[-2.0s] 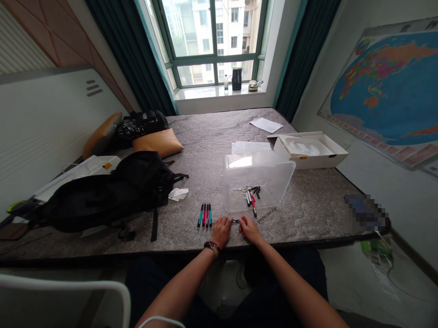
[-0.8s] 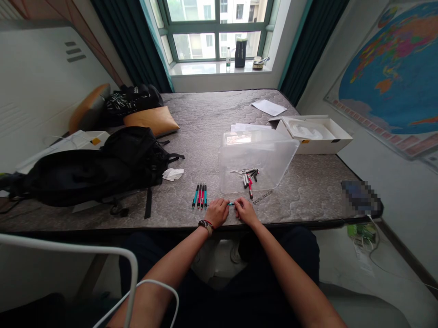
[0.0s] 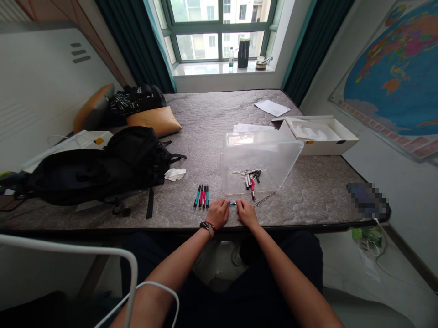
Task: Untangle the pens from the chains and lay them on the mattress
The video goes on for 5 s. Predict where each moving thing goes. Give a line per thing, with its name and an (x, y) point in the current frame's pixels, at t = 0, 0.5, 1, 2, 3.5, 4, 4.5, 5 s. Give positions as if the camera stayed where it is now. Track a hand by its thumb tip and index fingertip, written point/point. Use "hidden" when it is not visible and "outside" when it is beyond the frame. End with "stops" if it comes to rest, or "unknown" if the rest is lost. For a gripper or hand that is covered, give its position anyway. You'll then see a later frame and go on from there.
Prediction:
teal pen with black grip: (233, 204) (233, 204) (223, 200) (207, 191) (202, 191) stops
bunch of teal and red pens: (202, 197) (202, 197) (202, 197) (202, 192) (188, 196) stops
left hand: (229, 207)/(231, 204) (228, 208)/(231, 204) (224, 209)/(228, 204) (210, 206)/(215, 200) (218, 201)/(222, 190) (225, 205)/(227, 198) (222, 202)/(223, 195) (223, 205)/(227, 201)
right hand: (237, 200)/(237, 209) (237, 202)/(237, 211) (230, 211)/(232, 214) (237, 203)/(235, 206) (238, 202)/(236, 205) (256, 189)/(257, 190) (244, 185)/(248, 185) (251, 190)/(253, 193)

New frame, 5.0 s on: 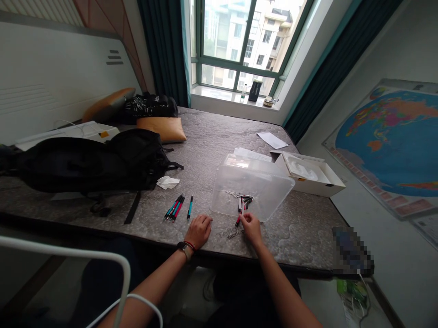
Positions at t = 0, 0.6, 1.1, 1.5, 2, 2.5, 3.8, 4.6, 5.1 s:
white pen barrel with black grip: (242, 209) (223, 227) (214, 225) (214, 222) stops
black pen upper barrel: hidden hidden hidden hidden hidden (249, 201) (230, 212) (219, 223) (218, 223)
left hand: (209, 225)/(213, 222) (216, 234)/(226, 226) (215, 232)/(218, 224) (216, 230)/(218, 223) (217, 230)/(219, 222) (217, 229)/(220, 222) (212, 228)/(219, 222) (216, 225)/(216, 223) (216, 226)/(217, 224)
right hand: (240, 215)/(241, 219) (223, 230)/(224, 232) (233, 219)/(231, 222) (246, 206)/(247, 206) (247, 206)/(247, 205) (248, 207)/(247, 206) (229, 216)/(228, 212) (220, 226)/(218, 221) (250, 194)/(248, 194)

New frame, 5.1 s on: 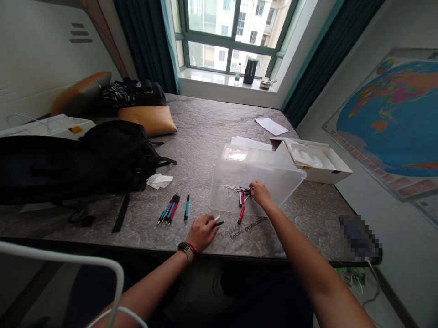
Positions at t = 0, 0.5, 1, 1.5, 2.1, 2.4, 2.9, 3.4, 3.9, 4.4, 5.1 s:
thin pen refill: hidden hidden hidden hidden (255, 204) (243, 219) (232, 230) (228, 229) (226, 226) (225, 226) hidden
left hand: (217, 227)/(218, 224) (217, 227)/(218, 225) (217, 227)/(218, 225) (217, 227)/(218, 224) (217, 227)/(218, 224) (219, 229)/(219, 226) (219, 228)/(218, 225) (217, 231)/(214, 236) (214, 232)/(222, 231) (217, 230)/(221, 224) (216, 229)/(219, 226)
right hand: (252, 188)/(250, 187) (251, 189)/(249, 191) (249, 191)/(248, 192) (249, 192)/(250, 192) (251, 196)/(251, 197) (243, 219)/(241, 220) (229, 232)/(227, 229) (227, 230)/(224, 227) (228, 226)/(225, 222) (226, 227)/(224, 223) (225, 225)/(223, 231)

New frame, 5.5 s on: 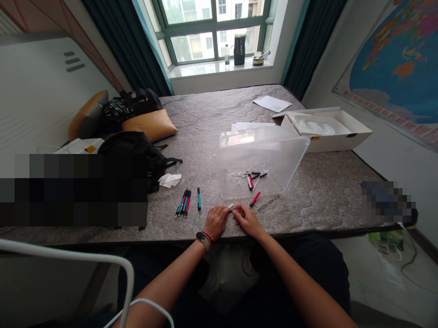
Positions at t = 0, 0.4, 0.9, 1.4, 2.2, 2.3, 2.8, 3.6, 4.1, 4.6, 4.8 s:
black pen upper barrel: hidden hidden (231, 213) (225, 220) (229, 207) (228, 206) (217, 204) (211, 207) stops
left hand: (228, 214)/(231, 211) (228, 215)/(232, 212) (230, 216)/(232, 212) (230, 215)/(228, 216) (229, 213)/(227, 214) (227, 213)/(227, 211) (219, 208)/(217, 201) (230, 212)/(231, 210) (229, 214)/(231, 211) (226, 214)/(228, 210) (225, 213)/(227, 210)
right hand: (234, 211)/(233, 213) (235, 210)/(235, 218) (237, 208)/(235, 213) (237, 212)/(233, 208) (239, 207)/(237, 207) (239, 207)/(238, 207) (242, 210)/(236, 210) (241, 208)/(236, 205) (239, 210)/(238, 209) (240, 192)/(237, 190) (240, 182)/(238, 181)

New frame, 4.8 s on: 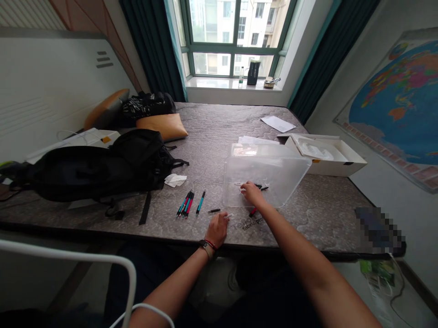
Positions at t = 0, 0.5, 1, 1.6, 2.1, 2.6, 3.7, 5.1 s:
black pen upper barrel: (215, 210) (215, 210) (215, 210) (212, 208) (240, 216) stops
left hand: (226, 219)/(228, 216) (227, 219)/(229, 216) (226, 220)/(228, 215) (232, 230)/(235, 226) (229, 224)/(231, 221) (231, 224)/(232, 221) (230, 223)/(233, 218) (230, 224)/(234, 217)
right hand: (243, 191)/(241, 190) (242, 204)/(241, 205) (229, 215)/(232, 215) (214, 211)/(209, 210) (243, 216)/(243, 208) (244, 220)/(244, 214) (241, 217)/(237, 209) (238, 216)/(235, 213)

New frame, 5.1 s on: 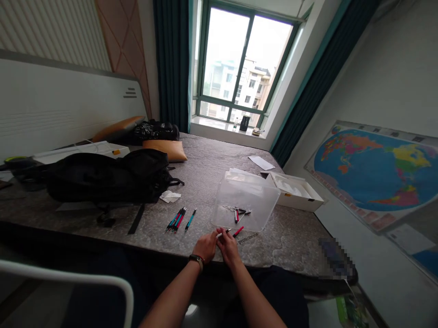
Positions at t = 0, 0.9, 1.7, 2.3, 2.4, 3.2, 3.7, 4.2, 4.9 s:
white pen barrel with black grip: (219, 235) (217, 241) (208, 236) (213, 228) (214, 228) (209, 227) (207, 236) (208, 236) (210, 238)
black pen upper barrel: (225, 231) (223, 241) (218, 235) (222, 229) (222, 228) (217, 230) (214, 233) (216, 232) (218, 234)
left hand: (216, 240)/(220, 234) (212, 243)/(214, 242) (209, 237)/(210, 237) (208, 227)/(208, 227) (208, 226)/(208, 227) (206, 225)/(206, 224) (211, 237)/(211, 236) (210, 233)/(211, 243) (213, 239)/(214, 241)
right hand: (224, 231)/(222, 230) (224, 237)/(223, 240) (218, 235)/(218, 238) (226, 225)/(225, 235) (227, 225)/(225, 232) (218, 232)/(218, 233) (216, 230)/(216, 234) (216, 233)/(215, 231) (216, 236)/(215, 233)

